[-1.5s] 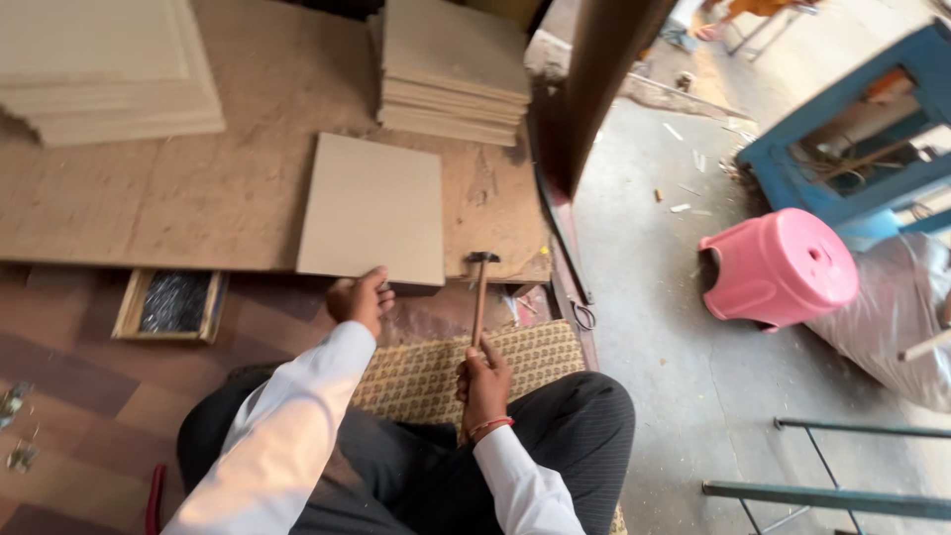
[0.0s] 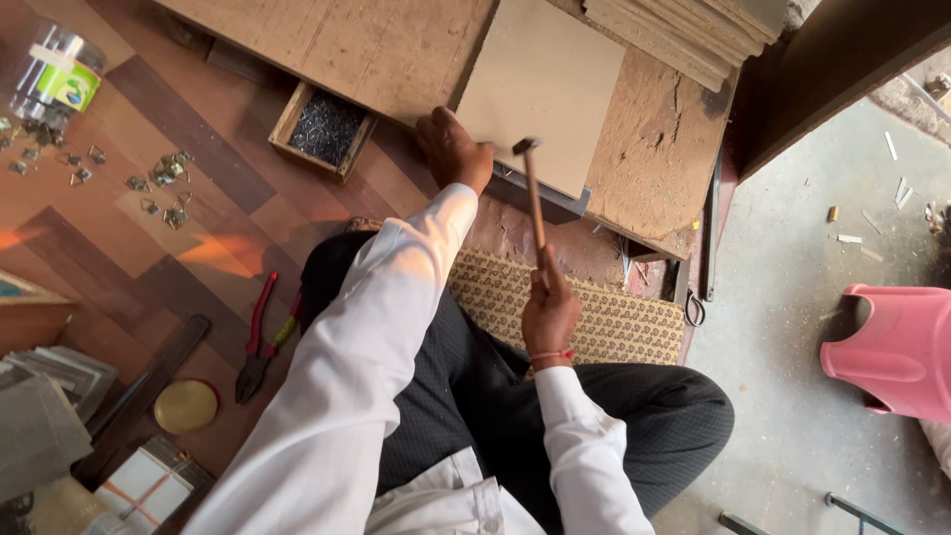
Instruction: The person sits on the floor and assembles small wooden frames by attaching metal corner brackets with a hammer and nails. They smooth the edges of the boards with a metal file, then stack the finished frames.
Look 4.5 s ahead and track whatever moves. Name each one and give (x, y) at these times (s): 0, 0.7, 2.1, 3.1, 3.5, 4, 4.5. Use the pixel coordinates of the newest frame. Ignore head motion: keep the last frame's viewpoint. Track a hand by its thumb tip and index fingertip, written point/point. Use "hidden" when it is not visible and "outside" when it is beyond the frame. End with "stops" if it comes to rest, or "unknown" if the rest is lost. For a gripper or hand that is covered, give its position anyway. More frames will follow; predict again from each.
beige rectangular board: (538, 92) (539, 89) (618, 174) outside outside stops
small hammer with wooden handle: (535, 213) (622, 198) (604, 264) (604, 264) (604, 264) (635, 203) (631, 232)
left hand: (487, 147)/(452, 122) (487, 142)/(449, 112) (479, 79)/(542, 109) (502, 112)/(511, 121) (503, 110)/(504, 115) outside outside
right hand: (535, 275)/(546, 247) (595, 265)/(608, 244) (642, 248)/(638, 237) outside (610, 201)/(631, 186) (616, 248)/(631, 238) (638, 229)/(657, 223)

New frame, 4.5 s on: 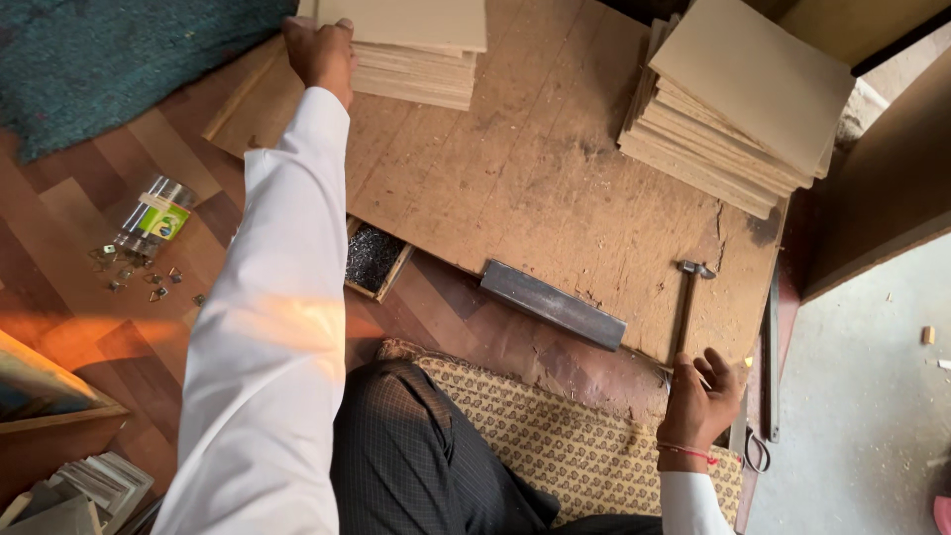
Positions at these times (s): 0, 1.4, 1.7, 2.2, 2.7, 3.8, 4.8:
beige rectangular board: (398, 21) (687, 282) (627, 261) (604, 281) (578, 301) (609, 300) (603, 285)
flat metal file: hidden (755, 453) (755, 453) (755, 453) (755, 453) (755, 453) (526, 296)
left hand: (349, 9)/(317, 1) (627, 366)/(615, 300) (560, 285)/(559, 269) (518, 284)/(544, 271) (475, 267)/(532, 270) (545, 296)/(542, 272) (550, 279)/(546, 258)
right hand: (684, 357)/(707, 350) (676, 394)/(685, 369) (670, 380)/(712, 365) (730, 356)/(714, 349) (657, 372)/(650, 347) (723, 507)/(734, 491) (551, 417)/(559, 377)

